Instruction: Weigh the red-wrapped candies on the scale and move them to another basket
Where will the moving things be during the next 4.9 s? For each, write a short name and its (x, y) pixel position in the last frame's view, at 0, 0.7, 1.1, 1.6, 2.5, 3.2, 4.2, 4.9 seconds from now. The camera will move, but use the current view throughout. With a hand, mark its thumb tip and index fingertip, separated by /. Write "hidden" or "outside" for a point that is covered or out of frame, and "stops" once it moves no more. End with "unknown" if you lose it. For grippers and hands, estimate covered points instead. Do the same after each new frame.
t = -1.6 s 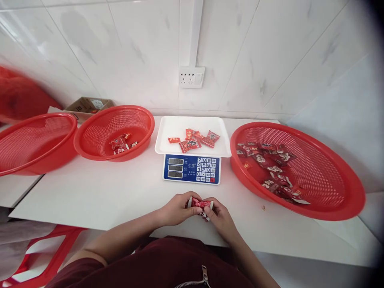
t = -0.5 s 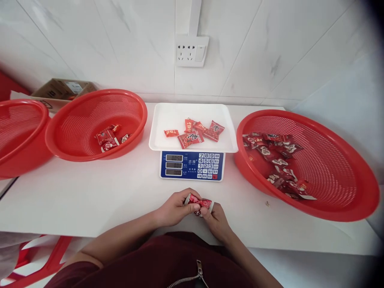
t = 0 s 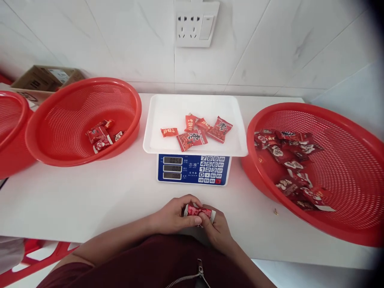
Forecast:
red candy packet with white logo: hidden hidden hidden hidden (245, 127) (187, 121) stops
right hand: (199, 212)/(198, 223) (282, 160)/(272, 148) (282, 161)/(268, 159) (270, 154)/(268, 149) (255, 140)/(248, 127) (215, 207)/(217, 219) (203, 206)/(214, 218) (204, 206)/(213, 217)

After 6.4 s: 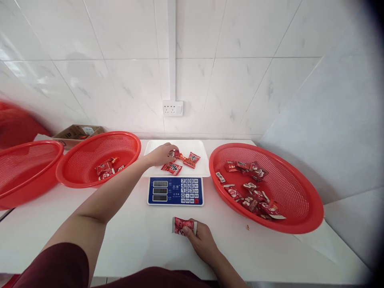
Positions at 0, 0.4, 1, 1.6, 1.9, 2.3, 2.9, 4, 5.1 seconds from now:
left hand: (174, 158)/(179, 152) (173, 158)/(174, 152) (165, 159)/(167, 154) (193, 166)/(196, 165) (185, 170)/(189, 158) (188, 173)/(191, 161) (170, 182)/(175, 176) (186, 226)/(182, 224) (187, 232)/(183, 239)
right hand: (183, 225)/(187, 236) (182, 226)/(187, 237) (182, 225)/(185, 235) (183, 225)/(186, 235) (182, 225)/(185, 235) (183, 225)/(186, 236) (183, 224)/(185, 234) (186, 224)/(184, 236) (182, 237)/(186, 240)

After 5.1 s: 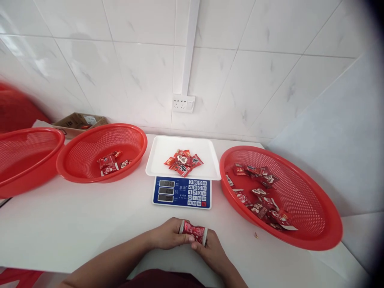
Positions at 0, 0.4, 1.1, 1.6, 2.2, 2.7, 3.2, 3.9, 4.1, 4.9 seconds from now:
small orange-red candy: (170, 162) (170, 162) (170, 162) (170, 162) (170, 162) (170, 162) (170, 162) (170, 162) (170, 162) (176, 149)
left hand: (196, 239)/(190, 244) (195, 237)/(186, 244) (194, 237)/(190, 246) (194, 236)/(189, 246) (194, 237)/(189, 246) (195, 238)/(190, 246) (194, 238)/(190, 242) (192, 227)/(189, 234) (179, 185)/(180, 181) (173, 152)/(176, 140)
right hand: (191, 244)/(192, 245) (188, 243)/(188, 243) (190, 241)/(190, 246) (191, 237)/(186, 245) (190, 238)/(191, 246) (189, 240)/(192, 246) (190, 234)/(190, 243) (192, 236)/(192, 244) (190, 233)/(194, 244) (189, 234)/(193, 245)

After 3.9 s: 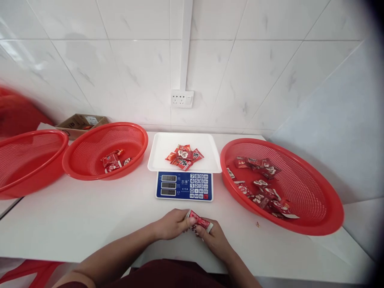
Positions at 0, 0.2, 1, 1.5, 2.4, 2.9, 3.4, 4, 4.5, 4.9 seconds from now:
small orange-red candy: (171, 157) (171, 157) (176, 144) (186, 146) hidden hidden hidden hidden hidden hidden
left hand: (195, 217)/(192, 225) (181, 179)/(181, 175) (173, 147)/(176, 136) (184, 149)/(191, 145) (186, 151)/(184, 144) (195, 160)/(195, 152) (194, 165)/(197, 153) (198, 159)/(197, 152) (195, 159)/(195, 149) (194, 160)/(195, 150)

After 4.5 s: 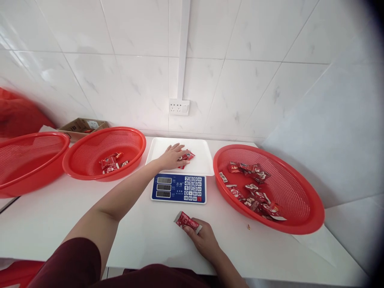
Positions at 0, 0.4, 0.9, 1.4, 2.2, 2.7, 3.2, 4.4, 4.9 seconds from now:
red candy packet with white ends: (188, 222) (188, 222) (188, 222) (189, 222) (182, 231) stops
left hand: (189, 162)/(190, 153) (189, 163)/(190, 154) (187, 162)/(189, 155) (184, 171)/(187, 168) (164, 196)/(164, 204) (131, 171)/(131, 173) (162, 167)/(164, 164) (145, 154)/(142, 152) (171, 156)/(176, 154)
right hand: (185, 225)/(189, 235) (184, 225)/(189, 235) (184, 225)/(188, 235) (187, 223)/(188, 233) (179, 231)/(180, 245) (178, 233)/(180, 244) (176, 236)/(183, 244) stops

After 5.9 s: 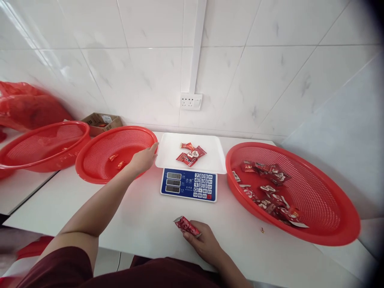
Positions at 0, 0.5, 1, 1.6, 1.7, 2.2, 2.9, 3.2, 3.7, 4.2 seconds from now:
red candy packet with white ends: (187, 227) (187, 226) (187, 227) (187, 227) (186, 227) (186, 227) (186, 228) (186, 227) (186, 228) (197, 193)
red candy packet with white logo: (194, 154) (194, 154) (194, 154) (194, 154) (195, 154) (158, 156) (127, 158) stops
large red snack packet: (187, 159) (187, 159) (187, 159) (187, 159) (187, 159) (187, 159) (163, 141) (133, 151) stops
red snack packet with dark lettering: (200, 152) (200, 152) (200, 152) (200, 152) (200, 152) (200, 152) (200, 152) (200, 152) (177, 139) (117, 168)
small red candy: (188, 146) (188, 146) (161, 135) (115, 154) stops
left hand: (155, 153)/(156, 143) (185, 148)/(188, 143) (161, 137)/(163, 134) (187, 154)/(187, 147) (198, 158)/(197, 150) (160, 142)/(159, 134) (159, 148)/(162, 140) (178, 150)/(179, 147) (172, 144)/(175, 140) (191, 188)/(189, 196)
right hand: (182, 231)/(191, 239) (183, 230)/(191, 239) (183, 232)/(192, 239) (182, 232)/(192, 239) (182, 232)/(192, 239) (182, 232)/(192, 240) (182, 232)/(191, 239) (182, 232)/(191, 240) (182, 233)/(191, 240) (194, 199)/(188, 206)

